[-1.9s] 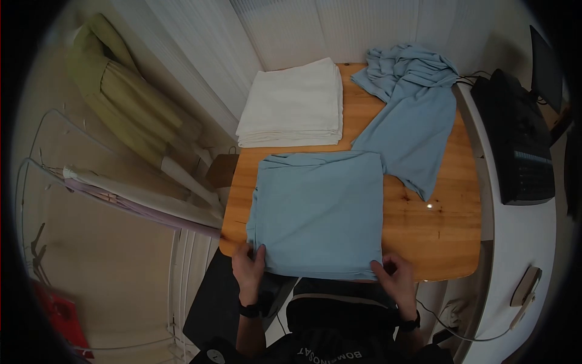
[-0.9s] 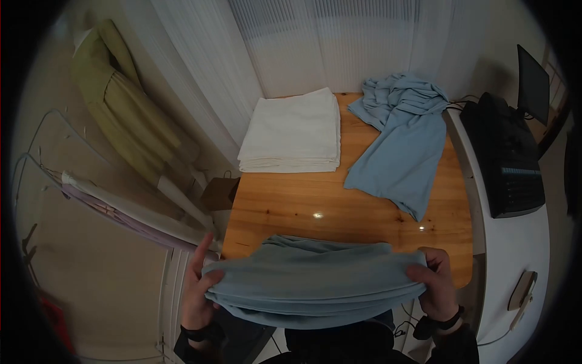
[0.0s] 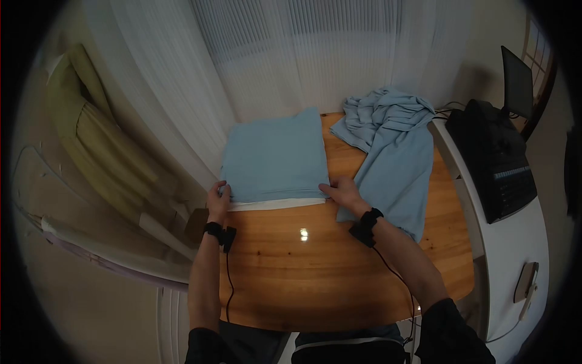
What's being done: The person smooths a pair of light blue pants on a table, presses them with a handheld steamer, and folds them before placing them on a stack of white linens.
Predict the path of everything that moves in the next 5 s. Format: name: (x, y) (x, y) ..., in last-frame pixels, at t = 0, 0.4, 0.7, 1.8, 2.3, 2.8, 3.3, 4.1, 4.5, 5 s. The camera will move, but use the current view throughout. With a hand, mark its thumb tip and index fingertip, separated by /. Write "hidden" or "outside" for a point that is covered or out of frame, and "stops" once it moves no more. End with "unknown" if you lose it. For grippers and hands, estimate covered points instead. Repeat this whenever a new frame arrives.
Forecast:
light blue elastic-waist pants: (397, 173) (401, 172) (420, 218) (404, 249) (415, 275) (413, 269) (354, 278) (351, 273) (371, 269) (364, 302)
left hand: (228, 187)/(226, 184) (236, 212)/(238, 211) (367, 277)/(358, 251) (415, 357)/(420, 356) (405, 258)/(398, 236) (347, 207)/(337, 202) (241, 270)/(232, 262) (236, 288)/(235, 268) (233, 300)/(243, 283) (140, 304)/(117, 276)
right hand: (320, 188)/(327, 196) (377, 218)/(381, 208) (411, 289)/(406, 283) (393, 317)/(400, 305) (422, 359)/(407, 352) (505, 292)/(505, 278) (458, 264)/(459, 239) (433, 269)/(433, 255) (458, 272)/(462, 255) (441, 290)/(439, 285)

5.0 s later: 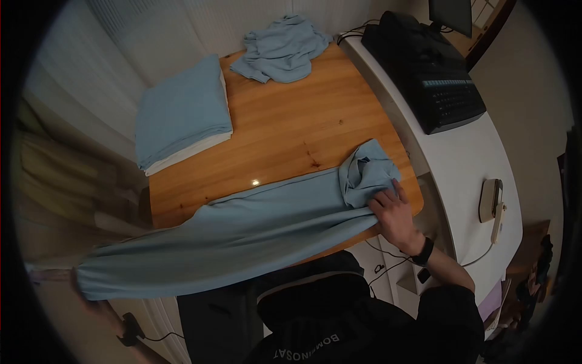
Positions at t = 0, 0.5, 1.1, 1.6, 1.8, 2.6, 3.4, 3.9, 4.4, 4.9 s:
light blue elastic-waist pants: (255, 232) (255, 279) (261, 272) (265, 184) (266, 185) (246, 189) (280, 192) (267, 194) (277, 193) (274, 189)
left hand: (92, 288)/(72, 270) (70, 317)/(45, 282) (76, 264)/(70, 251) (159, 203)/(149, 193) (158, 199)/(146, 187) (137, 252)/(125, 247) (198, 227)/(176, 196) (214, 225)/(184, 187) (256, 200)/(221, 169) (221, 197)/(208, 175)
right hand: (379, 212)/(374, 206) (397, 227)/(392, 215) (466, 151)/(455, 138) (376, 141)/(377, 123) (383, 132)/(384, 114) (445, 162)/(449, 165) (389, 179)/(400, 159) (360, 185)/(366, 146) (392, 153)/(404, 130) (361, 175)/(364, 147)

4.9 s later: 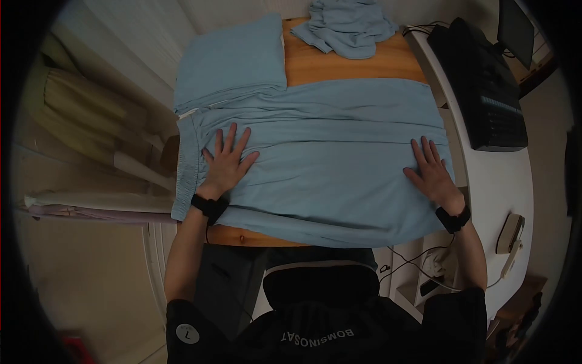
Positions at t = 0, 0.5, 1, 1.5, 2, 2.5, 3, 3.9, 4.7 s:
cream handheld steamer: (511, 238) (511, 238) (511, 238) (511, 238) (511, 238) (511, 238) (508, 231) (360, 120) (315, 190)
left hand: (259, 157)/(249, 132) (212, 213)/(210, 197) (198, 239)/(203, 236) (240, 142)/(219, 122) (278, 157)/(251, 118) (220, 202)/(199, 180) (209, 201)/(197, 203) (248, 196)/(232, 170) (237, 187)/(228, 165)
right hand: (407, 170)/(416, 143) (438, 218)/(450, 210) (458, 216)/(455, 211) (412, 157)/(424, 132) (417, 169)/(432, 144) (514, 239)/(523, 239) (507, 234)/(502, 235) (372, 136)/(368, 144) (332, 226)/(329, 212)

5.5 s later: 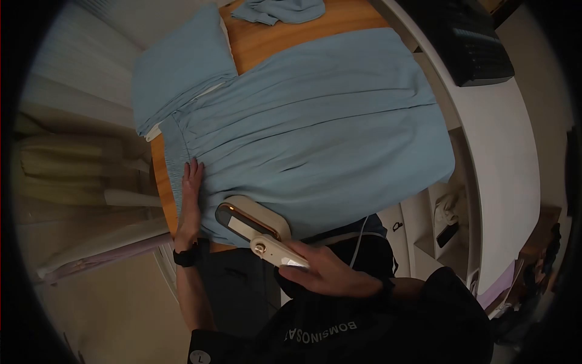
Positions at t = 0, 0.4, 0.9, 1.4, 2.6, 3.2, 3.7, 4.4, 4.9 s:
light blue elastic-waist pants: (309, 136) (309, 136) (309, 136) (305, 136) (316, 121) (299, 121) (299, 121) (289, 124) (277, 135)
cream handheld steamer: (256, 232) (425, 146) (300, 199) (418, 92) (363, 144) (287, 81) (405, 38) (519, 191) (519, 187)
left hand: (199, 182)/(200, 162) (195, 202)/(179, 179) (228, 188)/(209, 160) (184, 174)/(168, 159) (196, 174)/(180, 152) (216, 182)/(212, 159) (215, 189)/(213, 167) (291, 166)/(296, 149) (297, 166)/(286, 135)
right hand: (286, 270)/(283, 244) (424, 185)/(421, 175) (329, 235)/(322, 214) (429, 117)/(420, 113) (387, 179)/(375, 164) (318, 96)/(311, 100) (421, 46)/(413, 54) (523, 208)/(517, 211) (402, 109)/(396, 82)

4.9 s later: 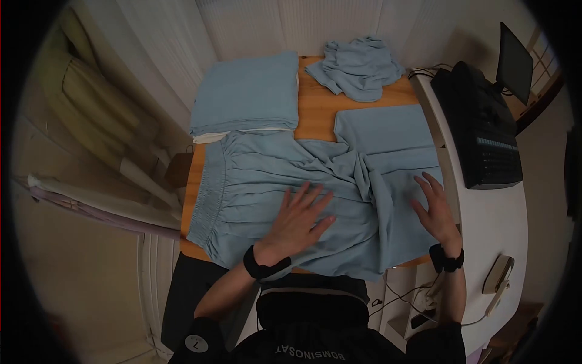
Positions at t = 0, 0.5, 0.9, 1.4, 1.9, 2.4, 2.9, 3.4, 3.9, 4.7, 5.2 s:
light blue elastic-waist pants: (323, 191) (310, 200) (320, 197) (320, 208) (302, 199) (310, 189) (343, 190) (342, 188) (341, 198) (344, 204) (325, 204)
left hand: (329, 219)/(328, 193) (226, 221)/(209, 200) (180, 245)/(168, 241) (163, 251)/(165, 248) (142, 192)/(142, 188) (176, 204)/(182, 207) (170, 212)/(182, 210) (135, 204)/(146, 199) (132, 218)/(142, 217) (107, 215)/(116, 211) (120, 228)/(132, 224)
right hand: (418, 198)/(420, 177) (425, 172)/(434, 160) (440, 254)/(435, 253) (469, 256)/(457, 252) (458, 141)/(452, 154) (428, 166)/(438, 159) (446, 197)/(444, 196) (440, 205)/(443, 199) (435, 220)/(451, 212) (447, 217)/(452, 217) (428, 166)/(438, 159)

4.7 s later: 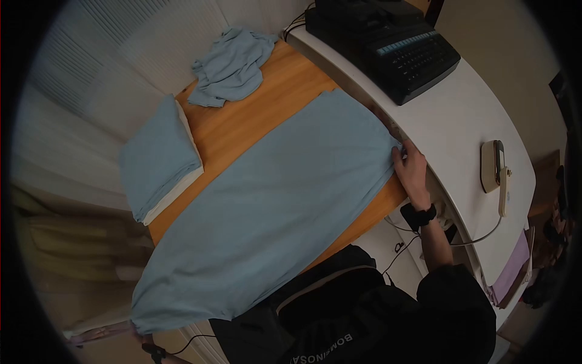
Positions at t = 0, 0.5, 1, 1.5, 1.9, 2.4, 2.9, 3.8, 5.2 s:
light blue elastic-waist pants: (273, 207) (260, 215) (253, 226) (247, 236) (235, 247) (233, 255) (215, 264) (255, 233) (256, 221)
left hand: (128, 319)/(133, 312) (143, 323)/(150, 314) (168, 320)/(174, 313) (185, 319)/(188, 314) (163, 326)/(167, 325) (155, 333)/(155, 327) (127, 330)/(123, 327) (262, 263)/(240, 246) (195, 310)/(194, 311)
right hand: (395, 151)/(402, 146) (342, 113)/(349, 99) (356, 96)/(361, 91) (384, 123)/(383, 119) (398, 126)/(400, 123) (403, 130)/(399, 122) (378, 147)/(376, 126) (365, 158)/(374, 138) (397, 153)/(401, 148)

